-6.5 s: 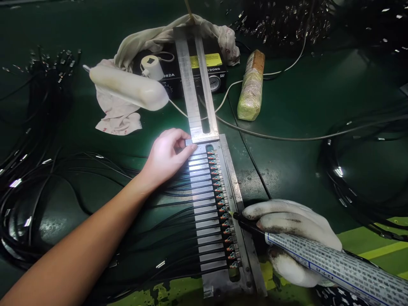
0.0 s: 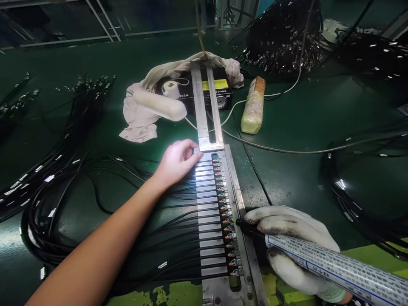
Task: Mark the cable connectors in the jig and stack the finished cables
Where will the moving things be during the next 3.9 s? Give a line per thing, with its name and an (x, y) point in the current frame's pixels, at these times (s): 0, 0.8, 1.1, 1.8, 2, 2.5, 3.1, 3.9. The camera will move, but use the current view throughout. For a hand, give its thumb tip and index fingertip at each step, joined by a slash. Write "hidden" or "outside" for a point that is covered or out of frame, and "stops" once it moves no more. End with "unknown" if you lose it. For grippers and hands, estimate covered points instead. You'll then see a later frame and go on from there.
white marker pen with blue print and black tip: (322, 261) (328, 278) (332, 283) (333, 288) (334, 287) (332, 284) (331, 280) (338, 289)
right hand: (267, 246)/(260, 232) (267, 260)/(260, 241) (268, 263)/(261, 242) (270, 263)/(261, 244) (270, 263)/(261, 244) (268, 259)/(262, 243) (267, 256)/(262, 241) (269, 261)/(263, 247)

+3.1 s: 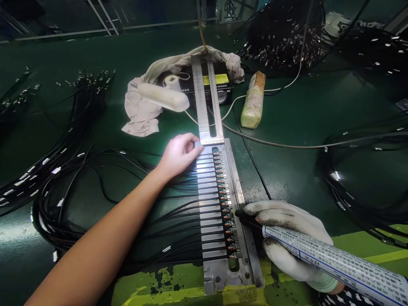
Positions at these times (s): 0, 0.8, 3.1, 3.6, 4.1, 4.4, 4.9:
white marker pen with blue print and black tip: (319, 254) (324, 261) hidden hidden (294, 264) (331, 281) (333, 277)

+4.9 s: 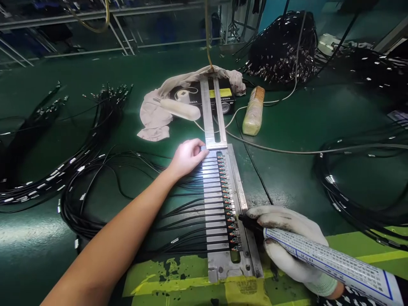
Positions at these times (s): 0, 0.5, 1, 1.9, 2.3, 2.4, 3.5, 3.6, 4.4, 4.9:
white marker pen with blue print and black tip: (319, 257) (322, 257) (323, 259) (337, 276) (327, 270) (326, 269) (329, 274) (329, 274) (322, 268) (322, 266)
right hand: (263, 240)/(260, 227) (264, 241)/(260, 227) (265, 241)/(261, 229) (280, 254)/(273, 237) (266, 250)/(261, 234) (267, 250)/(261, 235) (268, 253)/(263, 238) (268, 253)/(263, 237) (266, 252)/(261, 235) (265, 251)/(262, 233)

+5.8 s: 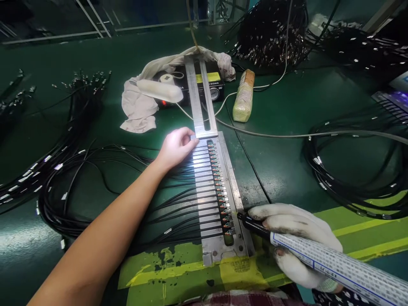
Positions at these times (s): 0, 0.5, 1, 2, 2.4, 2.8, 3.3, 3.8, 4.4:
white marker pen with blue print and black tip: (325, 259) (317, 264) (310, 257) (323, 220) (330, 221) (341, 227) (322, 256) (305, 261) (300, 262)
black cable with metal connector: hidden hidden hidden hidden (136, 235) (171, 216) (151, 193) (159, 215) (159, 215)
left hand: (198, 140)/(195, 139) (198, 140)/(195, 140) (198, 140)/(195, 140) (197, 144)/(191, 138) (193, 221)/(196, 221) (187, 219)/(184, 223) (165, 184)/(163, 182) (213, 254)/(222, 237) (212, 256)/(221, 242)
right hand: (273, 246)/(265, 228) (263, 246)/(255, 231) (266, 245)/(256, 230) (308, 220)/(289, 206) (318, 222)/(298, 207) (314, 224)/(300, 207) (276, 246)/(266, 231) (270, 249)/(260, 236) (269, 249)/(260, 239)

